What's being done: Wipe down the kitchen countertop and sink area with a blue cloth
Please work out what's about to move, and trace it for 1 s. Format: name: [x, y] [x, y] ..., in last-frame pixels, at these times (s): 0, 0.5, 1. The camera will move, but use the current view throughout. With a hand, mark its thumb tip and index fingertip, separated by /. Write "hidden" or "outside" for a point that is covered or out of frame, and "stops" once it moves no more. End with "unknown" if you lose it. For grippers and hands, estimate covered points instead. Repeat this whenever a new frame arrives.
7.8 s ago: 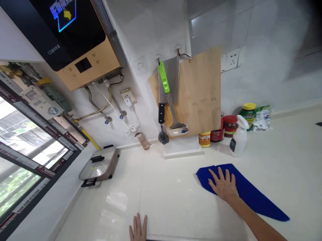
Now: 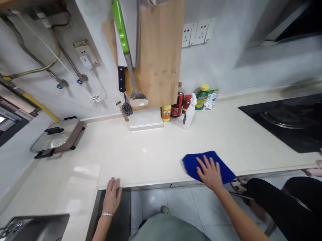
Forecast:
blue cleaning cloth: [208, 167] [189, 174] [139, 184]
left hand: [119, 188]/[118, 180] [95, 216]/[87, 202] [96, 220]/[88, 204]
right hand: [199, 168]/[199, 158] [179, 175]/[186, 168] [132, 192]/[130, 179]

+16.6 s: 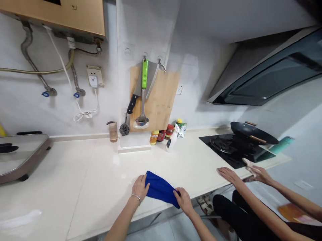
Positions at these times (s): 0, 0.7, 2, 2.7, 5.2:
blue cleaning cloth: [162, 189] [172, 173] [133, 188] [132, 179] [96, 182]
left hand: [148, 183]/[146, 175] [152, 170]/[150, 168] [128, 193]/[132, 182] [139, 184]/[140, 173] [109, 175]/[106, 166]
right hand: [175, 190]/[175, 193] [185, 164]/[181, 164] [140, 189]/[138, 178] [173, 190]/[169, 182] unknown

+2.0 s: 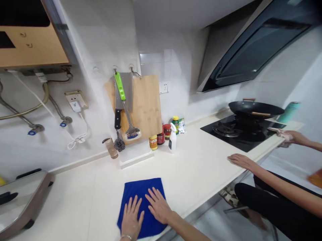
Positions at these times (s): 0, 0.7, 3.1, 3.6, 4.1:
blue cleaning cloth: [143, 206] [140, 196] [104, 209] [102, 184] [102, 185]
left hand: [140, 213]/[141, 200] [149, 199]/[148, 187] [116, 198]/[111, 189] [113, 175]/[107, 171] [114, 177]/[108, 173]
right hand: [151, 206]/[146, 194] [187, 196]/[180, 189] unknown

